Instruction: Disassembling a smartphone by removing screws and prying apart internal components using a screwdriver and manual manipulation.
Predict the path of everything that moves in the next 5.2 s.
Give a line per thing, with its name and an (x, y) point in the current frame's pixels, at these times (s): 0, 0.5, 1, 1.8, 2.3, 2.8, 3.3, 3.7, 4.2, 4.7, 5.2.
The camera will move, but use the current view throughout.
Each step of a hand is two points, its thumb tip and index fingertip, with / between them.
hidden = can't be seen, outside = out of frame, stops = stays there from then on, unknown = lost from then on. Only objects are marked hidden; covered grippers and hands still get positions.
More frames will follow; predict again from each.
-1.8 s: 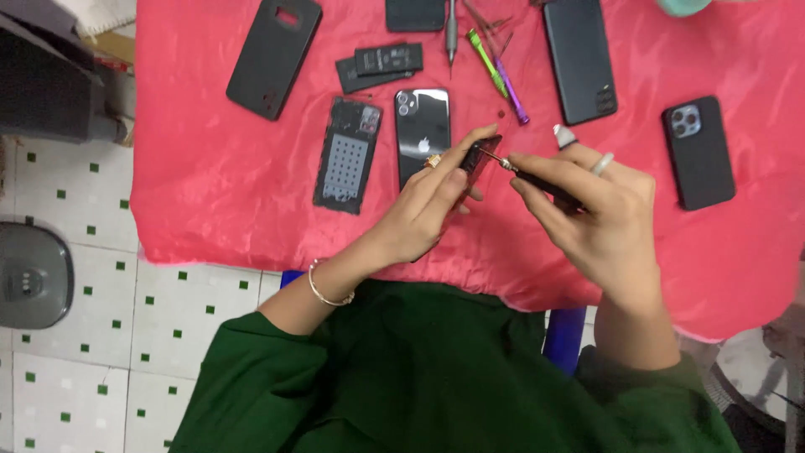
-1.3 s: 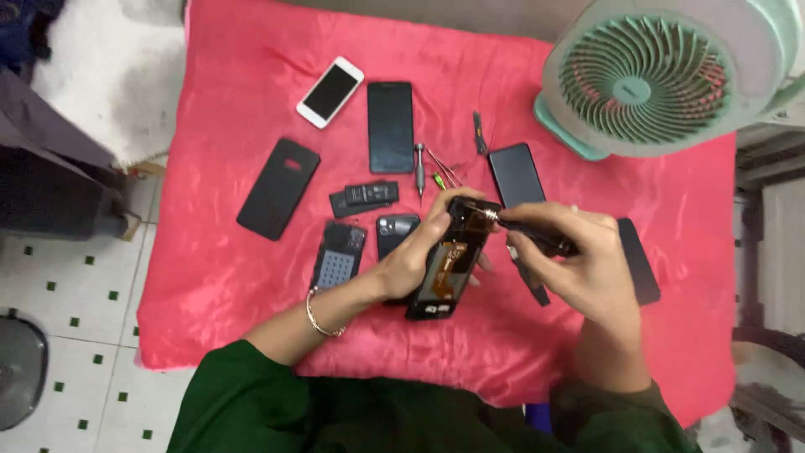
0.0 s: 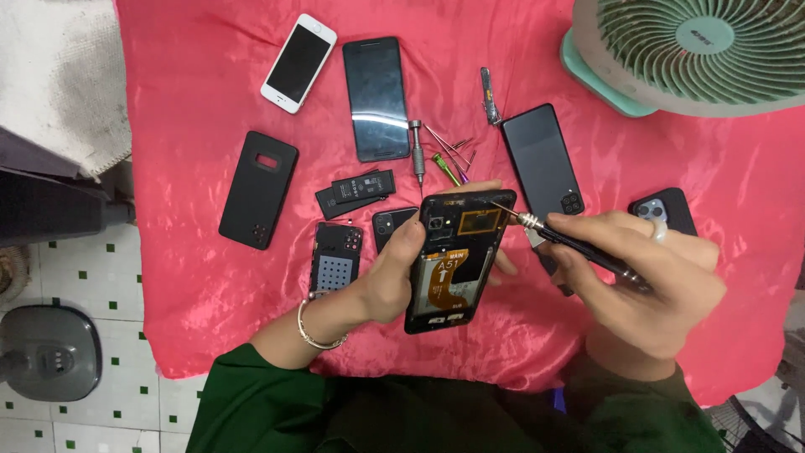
opened black smartphone with orange flex cable: (458, 262) (466, 255) (471, 266) (473, 260) (462, 262) (451, 335) outside outside outside outside outside
black precision screwdriver with silver collar: (569, 244) (573, 258) (532, 266) (524, 265) (514, 260) (502, 354) outside outside outside outside outside
left hand: (424, 222)/(494, 187) (435, 231)/(492, 178) (448, 232)/(515, 190) (457, 236)/(511, 185) (452, 241)/(487, 190) (432, 328)/(466, 261) (417, 440)/(477, 379) outside/(471, 438) outside outside outside
right hand: (555, 240)/(557, 219) (571, 231)/(571, 227) (518, 255)/(529, 241) (527, 262)/(521, 246) (510, 268)/(500, 252) (493, 349)/(486, 335) outside/(477, 446) outside outside outside outside

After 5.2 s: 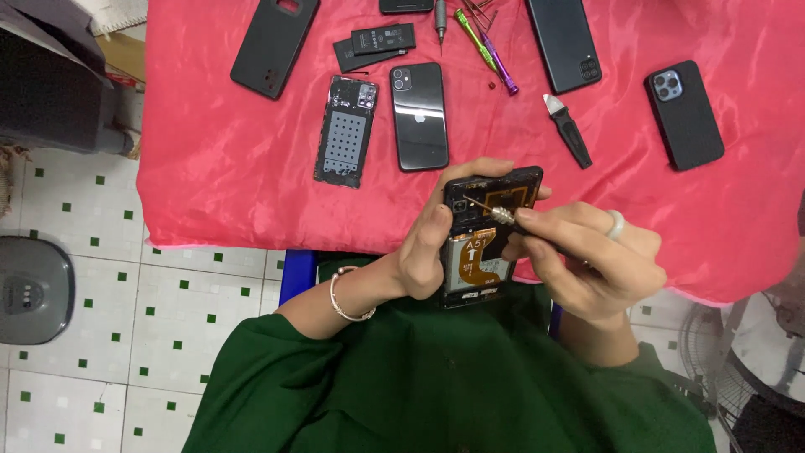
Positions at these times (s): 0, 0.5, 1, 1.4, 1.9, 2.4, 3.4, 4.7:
opened black smartphone with orange flex cable: (485, 238) (484, 226) (484, 237) (487, 237) (484, 234) (479, 225) (488, 171) (513, 231)
black precision screwdriver with silver collar: (528, 230) (519, 229) (539, 217) (532, 211) (527, 215) (617, 190) hidden (519, 168)
left hand: (446, 209)/(504, 171) (457, 211)/(501, 161) (466, 210)/(513, 172) (468, 208)/(520, 173) (463, 205)/(520, 164) (449, 180)/(505, 143) (455, 138)/(466, 122) (474, 179)/(484, 159)
right hand: (529, 229)/(529, 213) (517, 226)/(518, 212) (534, 210)/(528, 191) (529, 208)/(517, 196) (526, 217)/(512, 200) (616, 181)/(621, 157) (496, 182)/(503, 164) (529, 231)/(535, 204)

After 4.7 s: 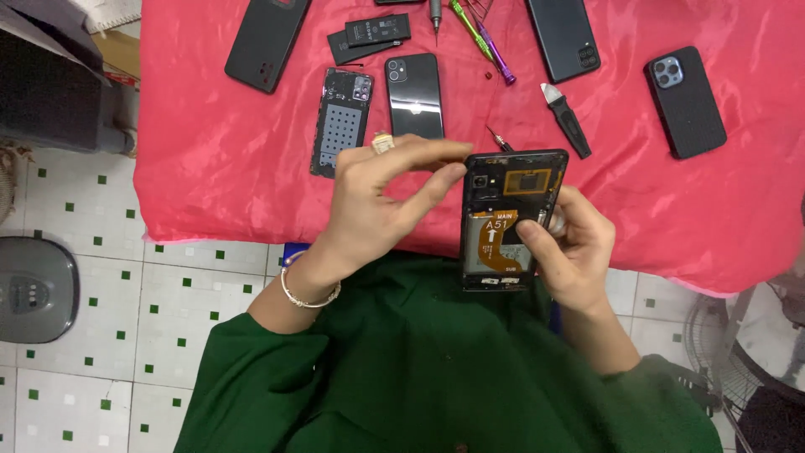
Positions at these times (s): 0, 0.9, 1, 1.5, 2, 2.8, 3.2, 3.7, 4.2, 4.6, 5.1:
opened black smartphone with orange flex cable: (507, 221) (497, 259) (501, 258) (481, 217) (389, 155) (419, 208) (420, 198) (425, 217) (427, 212) (432, 216) (432, 220)
metal tweezers: (473, 5) (473, 5) (473, 5) (473, 5) outside (580, 40) (552, 149) (444, 205) (445, 208) (460, 219) (464, 207)
left hand: (462, 166)/(471, 146) (420, 230)/(424, 224) (425, 228)/(427, 226) (452, 191)/(464, 160) (337, 99)/(381, 66) (374, 136)/(457, 125) (369, 133)/(443, 114) (380, 185)/(452, 146) (390, 197)/(459, 155) (393, 201)/(462, 159) (391, 191)/(464, 157)
right hand: (523, 221)/(528, 194) (499, 248)/(488, 225) (504, 247)/(493, 224) (490, 208)/(491, 182) outside (576, 57)/(586, 40) (549, 150)/(537, 143) (445, 212)/(454, 195) (444, 209)/(454, 196) (455, 224)/(476, 205) (468, 227)/(456, 184)

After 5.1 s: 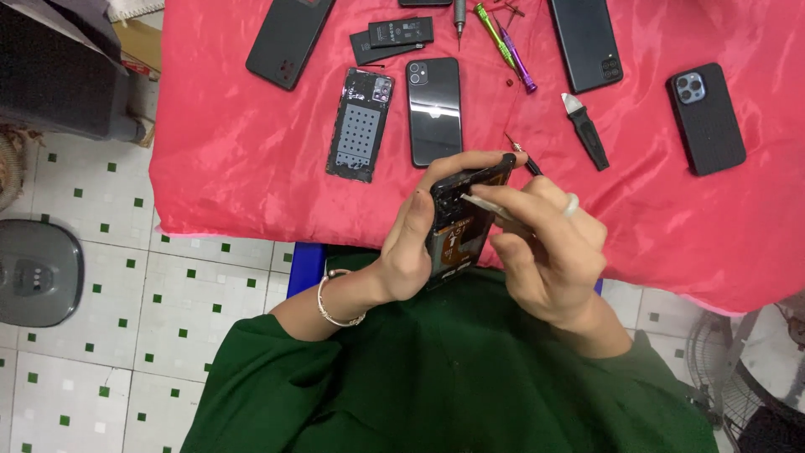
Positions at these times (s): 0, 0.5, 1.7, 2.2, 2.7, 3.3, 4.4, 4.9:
metal tweezers: (497, 211) (481, 212) (479, 219) (480, 222) (479, 216) (491, 228) (481, 216) (488, 220)
left hand: (424, 192)/(496, 161) (427, 207)/(496, 161) (428, 202)/(500, 164) (430, 204)/(500, 160) (431, 200)/(496, 162) (416, 174)/(490, 148) (417, 189)/(502, 172) (477, 218)/(508, 182)
right hand: (499, 232)/(486, 188) (476, 208)/(483, 195) (478, 212)/(478, 204) (475, 223)/(477, 212) (464, 218)/(469, 209) (478, 225)/(483, 215) (470, 218)/(481, 204) (475, 217)/(485, 206)

